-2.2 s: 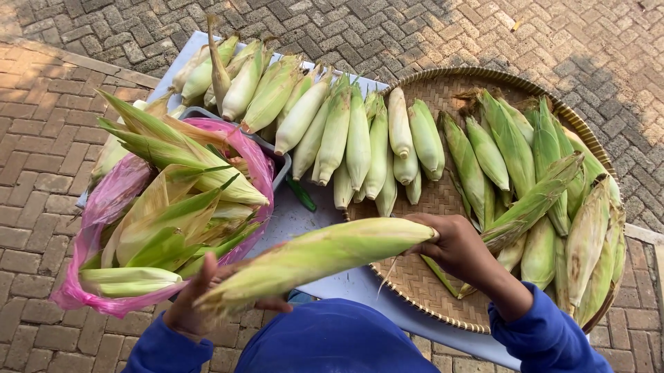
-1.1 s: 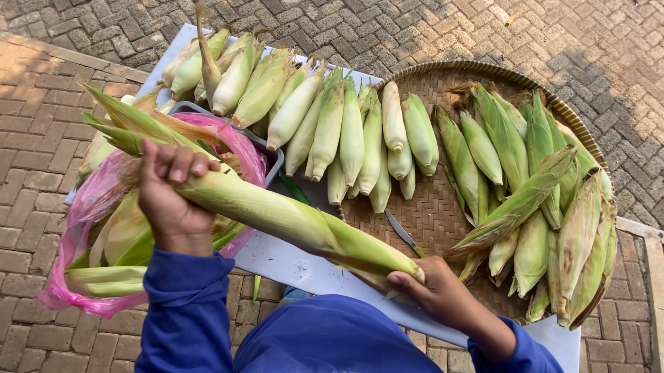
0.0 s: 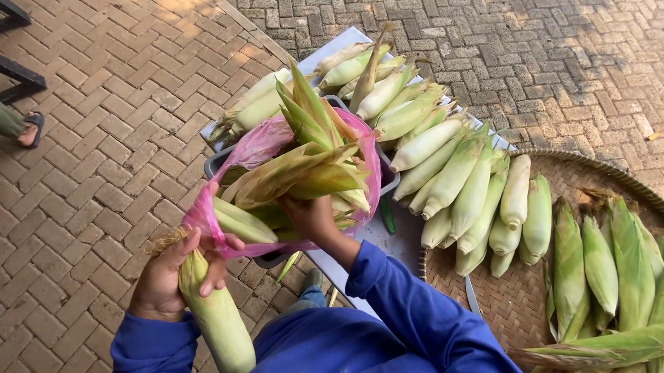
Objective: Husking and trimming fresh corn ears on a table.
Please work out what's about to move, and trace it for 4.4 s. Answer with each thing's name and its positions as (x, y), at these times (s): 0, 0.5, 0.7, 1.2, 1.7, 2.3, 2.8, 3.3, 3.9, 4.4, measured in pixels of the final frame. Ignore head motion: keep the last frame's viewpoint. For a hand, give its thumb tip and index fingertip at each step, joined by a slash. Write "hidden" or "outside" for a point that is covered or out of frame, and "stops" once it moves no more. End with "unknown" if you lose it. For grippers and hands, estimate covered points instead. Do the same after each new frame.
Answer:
pale green corn ear: (216, 311) (214, 291) (208, 287) (261, 262) (440, 241) (439, 237) (440, 235) (413, 255) (363, 262) (357, 266)
bunch of yellow-green outer corn husks: (296, 176) (270, 174) (264, 172) (285, 178) stops
small knife with green handle: (473, 303) (473, 303) (473, 303) (473, 303) (473, 303) (473, 303) (473, 303) (483, 319) (457, 321) (392, 274)
left hand: (193, 229)/(231, 231) (201, 206)/(245, 214) (179, 208)/(216, 189) (143, 232)/(207, 252) (390, 195)/(419, 178) (419, 214)/(421, 187) (456, 241)/(452, 199) (409, 270)/(429, 230) (358, 274)/(367, 244) (361, 278)/(370, 247)
right hand: (282, 193)/(288, 176) (293, 182)/(286, 171) (292, 170)/(288, 164) (381, 296)/(390, 243) (450, 296)/(494, 274) (470, 306)/(492, 276) (445, 303)/(431, 290) (475, 333)/(485, 323) (453, 336)/(457, 324) (395, 301)/(391, 272)

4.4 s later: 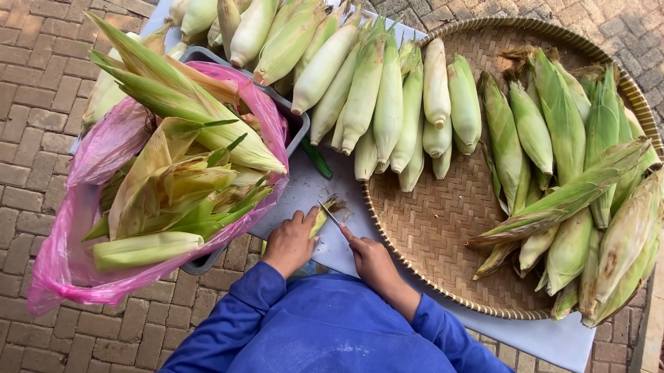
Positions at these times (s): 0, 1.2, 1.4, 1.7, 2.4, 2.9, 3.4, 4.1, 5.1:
pale green corn ear: (306, 230) (309, 229) (309, 224) (310, 226) (310, 228) (305, 228) (286, 242) (281, 255) (276, 256)
small knife with green handle: (340, 226) (332, 217) (336, 219) (346, 233) (329, 218) (352, 229) (334, 230) (326, 225) (324, 218)
corn tip with brown silk: (334, 204) (333, 202) (332, 204) (345, 221) (342, 214) (346, 217) (328, 194) stops
left hand: (315, 239)/(312, 206) (314, 237)/(317, 208) (314, 234)/(315, 205) (312, 236)/(313, 206) (309, 238)/(312, 211) (309, 237)/(304, 206) (314, 224)/(310, 209) (310, 216)/(293, 213) (307, 216)/(297, 215)
right hand: (353, 248)/(340, 223) (350, 242)/(333, 219) (351, 243)/(334, 219) (361, 256)/(345, 233) (340, 239)/(327, 219) (364, 251)/(352, 228) (343, 241)/(334, 232) (336, 241)/(329, 224) (345, 238)/(325, 217)

